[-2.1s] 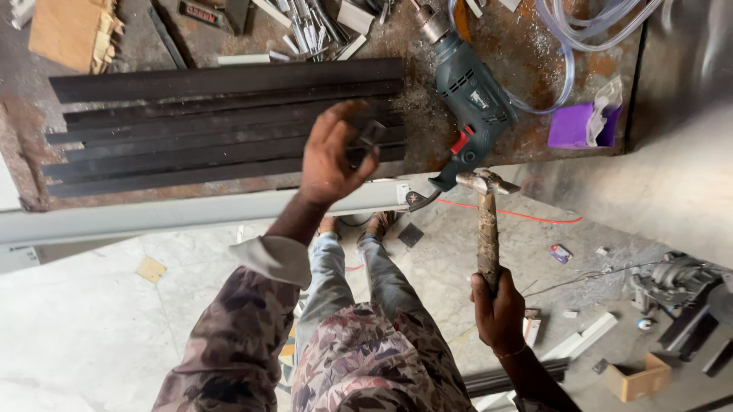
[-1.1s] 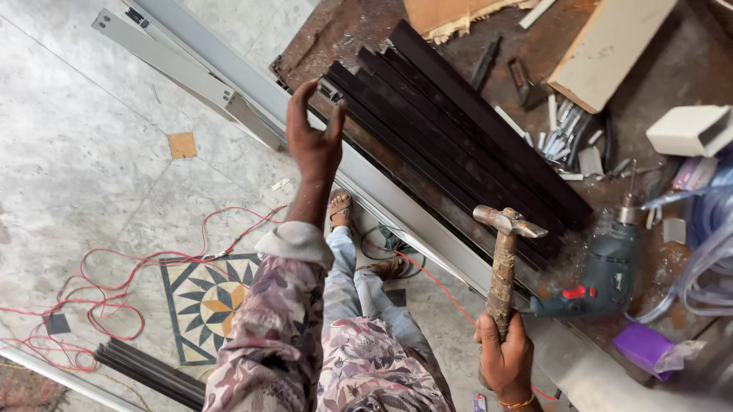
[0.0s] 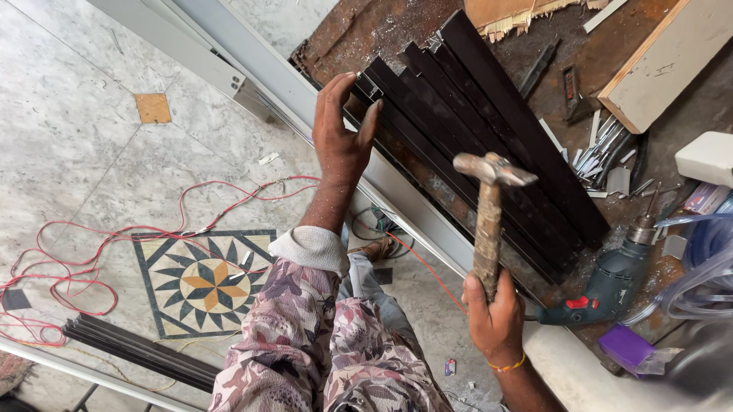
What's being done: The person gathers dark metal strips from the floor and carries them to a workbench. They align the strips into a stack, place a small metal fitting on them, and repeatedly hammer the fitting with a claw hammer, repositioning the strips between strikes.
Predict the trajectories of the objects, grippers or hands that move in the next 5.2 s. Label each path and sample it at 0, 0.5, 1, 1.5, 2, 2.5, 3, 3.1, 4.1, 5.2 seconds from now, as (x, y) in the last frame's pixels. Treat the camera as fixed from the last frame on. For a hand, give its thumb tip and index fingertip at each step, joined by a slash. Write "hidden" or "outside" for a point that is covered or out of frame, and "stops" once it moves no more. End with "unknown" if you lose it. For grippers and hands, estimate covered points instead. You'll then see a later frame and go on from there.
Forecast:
wooden-handled claw hammer: (488, 227) (428, 146) (470, 134) (462, 123) (465, 120) (463, 121) (462, 120) (463, 120) (471, 110) (470, 110)
small metal fitting: (366, 88) (364, 85) (371, 84) (384, 73) (385, 73) (382, 75) (382, 73) (382, 74) (386, 77) (411, 84)
left hand: (379, 103)/(351, 75) (380, 101)/(353, 73) (381, 101)/(354, 72) (392, 91)/(369, 54) (395, 90)/(372, 53) (393, 90)/(369, 55) (392, 91)/(370, 55) (392, 91)/(370, 55) (394, 93)/(377, 58) (419, 100)/(402, 61)
right hand: (469, 276)/(473, 274) (430, 209)/(451, 193) (448, 193)/(464, 187) (449, 178)/(465, 173) (448, 177)/(463, 175) (448, 178)/(462, 174) (448, 176)/(464, 169) (449, 177)/(467, 169) (458, 166)/(466, 163) (455, 166)/(463, 164)

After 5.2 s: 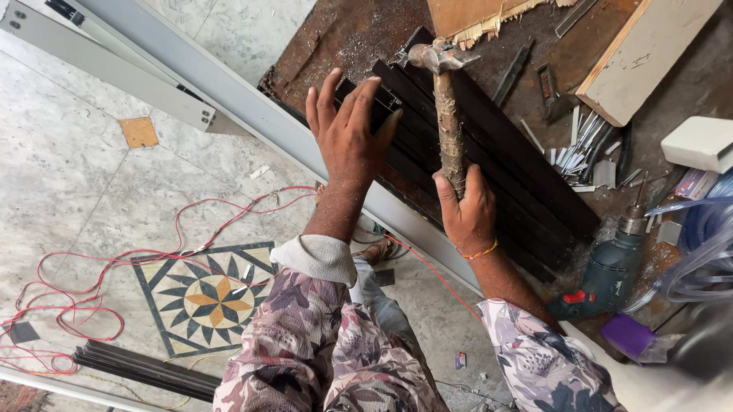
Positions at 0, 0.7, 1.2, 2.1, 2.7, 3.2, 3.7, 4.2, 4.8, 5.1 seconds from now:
wooden-handled claw hammer: (449, 119) (448, 119) (462, 146) (475, 120) (443, 151) (465, 139) (475, 135) stops
small metal fitting: (386, 100) (385, 99) (386, 98) (387, 101) (386, 101) (386, 101) (393, 77) (385, 76) stops
left hand: (396, 113)/(374, 78) (396, 112)/(376, 79) (396, 110)/(377, 77) (397, 113)/(378, 80) (396, 113)/(378, 80) (395, 113)/(377, 77) (408, 90)/(382, 52) (395, 89)/(372, 53) stops
right hand: (438, 176)/(447, 172) (438, 176)/(447, 170) (454, 199)/(473, 191) (459, 173)/(463, 165) (449, 203)/(469, 196) (457, 191)/(466, 176) (460, 186)/(467, 179) stops

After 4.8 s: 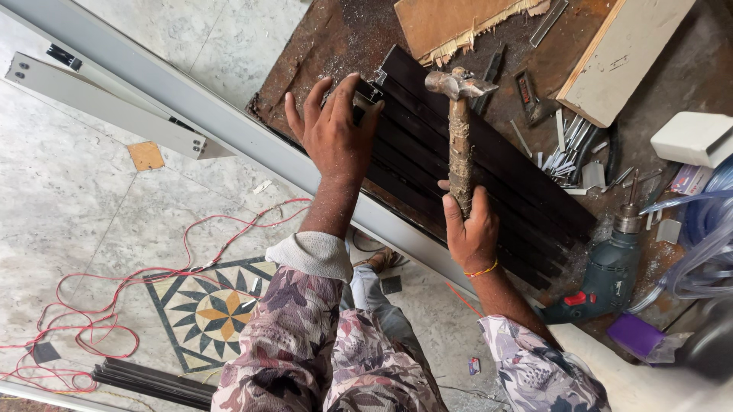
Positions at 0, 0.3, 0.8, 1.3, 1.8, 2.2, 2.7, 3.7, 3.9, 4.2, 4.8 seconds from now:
wooden-handled claw hammer: (459, 143) (460, 141) (429, 136) (472, 128) (455, 128) stops
small metal fitting: (366, 94) (368, 92) (367, 90) (368, 88) (387, 82) stops
left hand: (379, 104)/(354, 73) (378, 105)/(354, 73) (377, 101)/(353, 70) (379, 98)/(353, 68) (400, 95)/(368, 64) (399, 93)/(374, 59) stops
right hand: (446, 195)/(453, 188) (445, 194)/(452, 186) (438, 192)/(460, 176) (456, 187)/(463, 176) (447, 186)/(464, 173) stops

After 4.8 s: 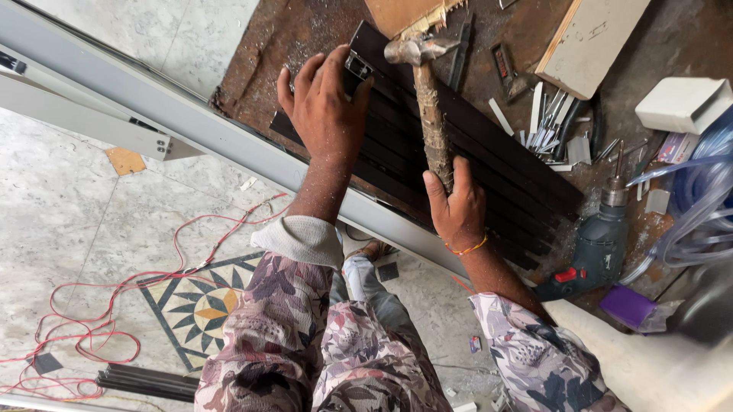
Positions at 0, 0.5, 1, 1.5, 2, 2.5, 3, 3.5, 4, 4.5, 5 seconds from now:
wooden-handled claw hammer: (431, 114) (436, 123) (423, 131) (466, 105) (478, 50) (438, 69) stops
right hand: (427, 175)/(448, 156) (428, 176)/(449, 158) (431, 186)/(453, 158) (446, 172)/(460, 161) (466, 116)/(501, 92) (443, 127)/(475, 102) stops

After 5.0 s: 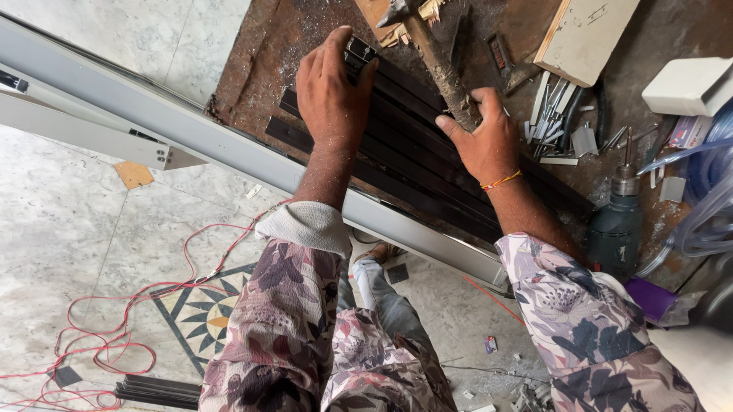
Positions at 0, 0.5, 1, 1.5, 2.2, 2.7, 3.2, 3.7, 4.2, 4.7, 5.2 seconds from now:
wooden-handled claw hammer: (436, 59) (435, 59) (465, 45) (431, 81) (481, 27) (492, 45) stops
small metal fitting: (360, 51) (357, 51) (361, 44) (363, 45) (364, 47) (358, 44) outside outside stops
long dark metal strip: (401, 189) (401, 189) (401, 189) (401, 189) (401, 189) (401, 189) (401, 189) (401, 189) (405, 179) (427, 162) (428, 164)
left hand: (373, 62)/(344, 30) (369, 62)/(344, 32) (373, 57)/(347, 24) (377, 59)/(348, 26) (376, 58)/(349, 24) (372, 60)/(363, 22) outside (382, 139)/(377, 107) (390, 184)/(396, 159) (398, 161)/(407, 133) (401, 170)/(401, 143)
right hand: (438, 120)/(472, 95) (438, 121)/(472, 96) (459, 108)/(480, 95) (442, 144)/(464, 121) (485, 94)/(512, 46) (407, 170)/(442, 106) (404, 169)/(437, 106) (398, 165)/(432, 103) (453, 229)/(488, 196) (528, 223)/(575, 197) (539, 216)/(550, 210)

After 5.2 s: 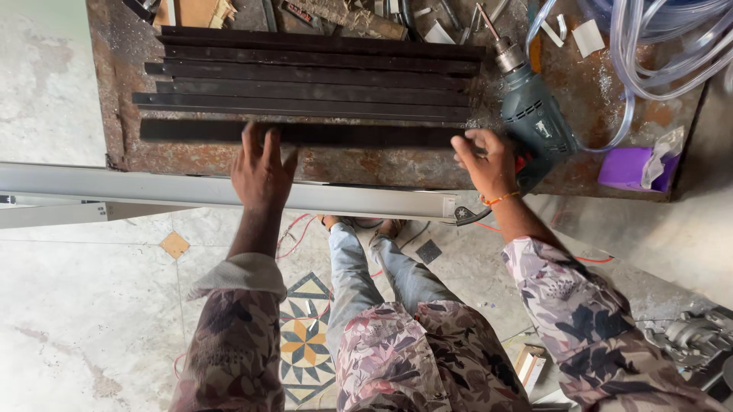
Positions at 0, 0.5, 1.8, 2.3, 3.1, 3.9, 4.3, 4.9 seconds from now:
long dark metal strip: (304, 134) (304, 153) (299, 156) stops
long dark metal strip: hidden hidden (311, 93) (310, 120) (305, 123) stops
long dark metal strip: (305, 74) (305, 74) (305, 74) (305, 74) (308, 97) (305, 109) stops
long dark metal strip: (321, 59) (321, 59) (321, 59) (321, 59) (321, 59) (317, 83) (317, 85) (310, 96)
long dark metal strip: (323, 44) (323, 44) (323, 44) (323, 44) (323, 44) (323, 44) (323, 44) (310, 62)
left hand: (297, 150)/(275, 128) (359, 169)/(345, 135) (374, 167)/(358, 128) (378, 169)/(377, 109) (374, 170)/(370, 112) (374, 170)/(377, 111) (372, 171)/(376, 113) (370, 173)/(373, 105)
right hand: (447, 134)/(464, 123) (448, 162)/(458, 146) (465, 89)/(463, 99) (464, 131)/(456, 110) (460, 109)/(460, 88) (466, 66)/(477, 70) (465, 105)/(465, 86) (446, 90)/(456, 74)

